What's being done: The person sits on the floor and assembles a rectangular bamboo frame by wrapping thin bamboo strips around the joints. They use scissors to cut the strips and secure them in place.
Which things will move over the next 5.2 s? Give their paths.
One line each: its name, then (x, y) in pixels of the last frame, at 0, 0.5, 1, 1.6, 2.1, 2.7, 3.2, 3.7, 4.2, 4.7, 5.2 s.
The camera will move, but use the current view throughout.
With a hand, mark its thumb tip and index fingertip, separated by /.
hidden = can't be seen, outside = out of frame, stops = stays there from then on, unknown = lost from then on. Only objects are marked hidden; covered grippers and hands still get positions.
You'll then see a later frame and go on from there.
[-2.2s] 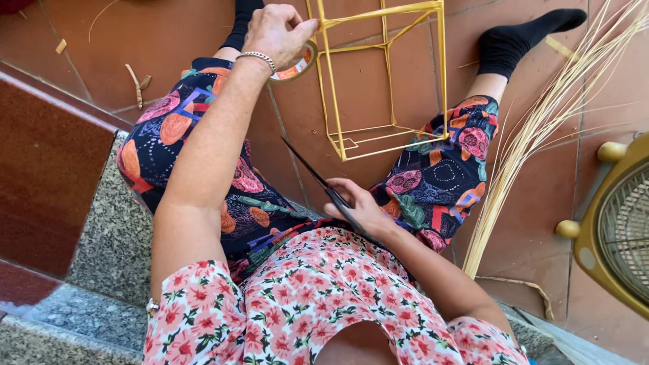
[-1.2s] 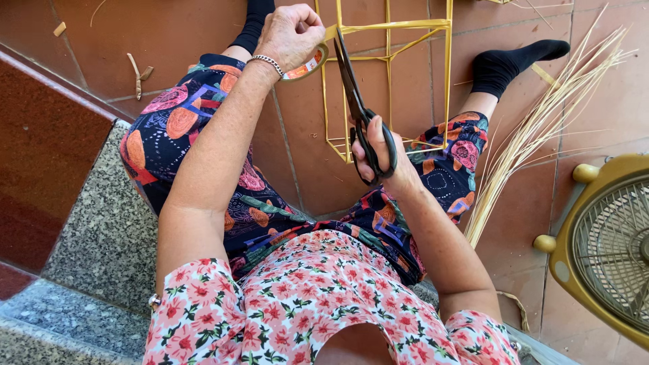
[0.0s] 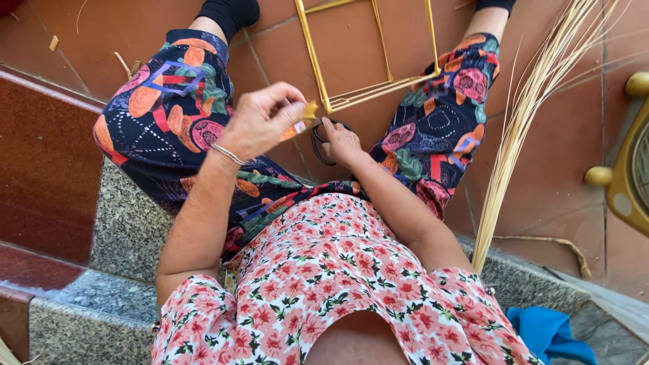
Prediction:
black scissors: (320, 138) (338, 123) (338, 123) (338, 123) (338, 123) (338, 123) (338, 123) (338, 123) (338, 123) (326, 127) (319, 122)
roll of yellow tape: (295, 125) (335, 133) (356, 120) (376, 93) (337, 115) (272, 111) (264, 105) (255, 99) (251, 84) (274, 84) (286, 85)
rectangular bamboo frame: (367, 43) (367, 43) (367, 43) (367, 43) (362, 46) (353, 53) (352, 51) (347, 49) (351, 41) (366, 29) (357, 27)
left hand: (300, 103)/(300, 103) (333, 129)/(336, 125) (355, 139)/(358, 108) (393, 94)/(390, 75) (350, 118)/(350, 100) (303, 106)/(279, 110) (307, 106)/(308, 101) (306, 96)/(302, 98) (318, 76)/(310, 74) (332, 86)/(322, 81) (300, 82)/(298, 68)
right hand: (322, 146)/(324, 118) (356, 134)/(353, 126) (393, 105)/(398, 110) (420, 66)/(422, 72) (416, 69)/(420, 75) (413, 69)/(418, 74) (409, 69)/(408, 68) (408, 70)/(402, 66) (397, 62)/(415, 50) (320, 141)/(321, 138) (327, 138)/(326, 125)

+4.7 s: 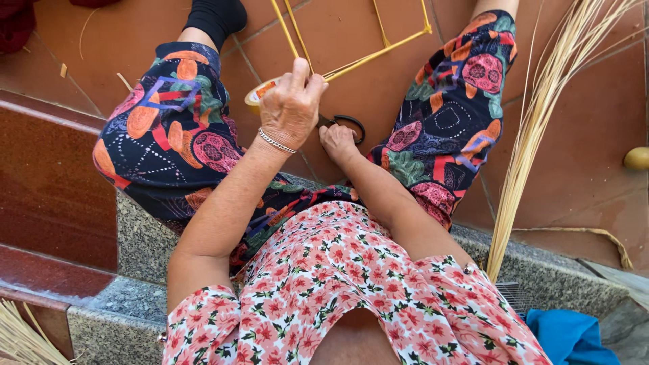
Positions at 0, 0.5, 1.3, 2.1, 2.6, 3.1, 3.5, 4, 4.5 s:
black scissors: (331, 123) (322, 120) (344, 157) (325, 140) (325, 138) (323, 132) (330, 136) stops
roll of yellow tape: (265, 93) (278, 92) (279, 96) (282, 99) (284, 109) (305, 102) (310, 97) (249, 41) (178, 5)
rectangular bamboo frame: (350, 28) (340, 28) (340, 28) (340, 28) (340, 28) (340, 39) (337, 29) (333, 74) (334, 40)
left hand: (324, 87)/(313, 84) (292, 88)/(288, 73) (290, 87)/(289, 88) (290, 88)/(288, 89) (287, 103)/(284, 104) (313, 99)/(307, 98) (316, 93)/(311, 92) outside/(187, 12) outside
right hand: (328, 135)/(329, 131) (333, 133)/(332, 119) (361, 168)/(350, 143) (337, 151)/(335, 125) (327, 152)/(336, 129) (333, 152)/(328, 126) (369, 88)/(389, 69) (426, 106)/(416, 90) outside/(437, 9)

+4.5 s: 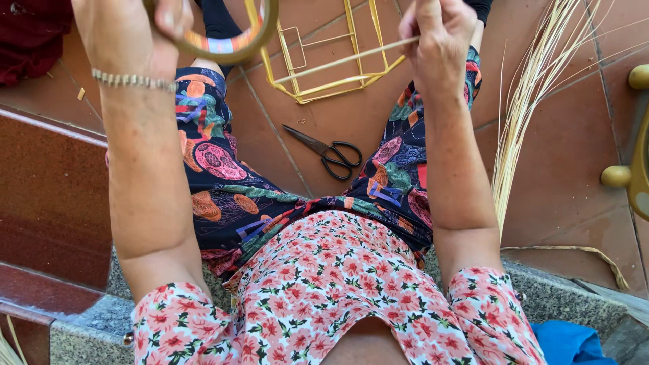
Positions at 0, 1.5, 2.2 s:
roll of yellow tape: (215, 18) (368, 81) (360, 76)
rectangular bamboo frame: (330, 41) (329, 11) (321, 7)
left hand: outside (377, 108)/(378, 50) (353, 91)/(354, 50)
right hand: outside/(408, 33) (436, 28)/(438, 32) (426, 14)/(434, 14)

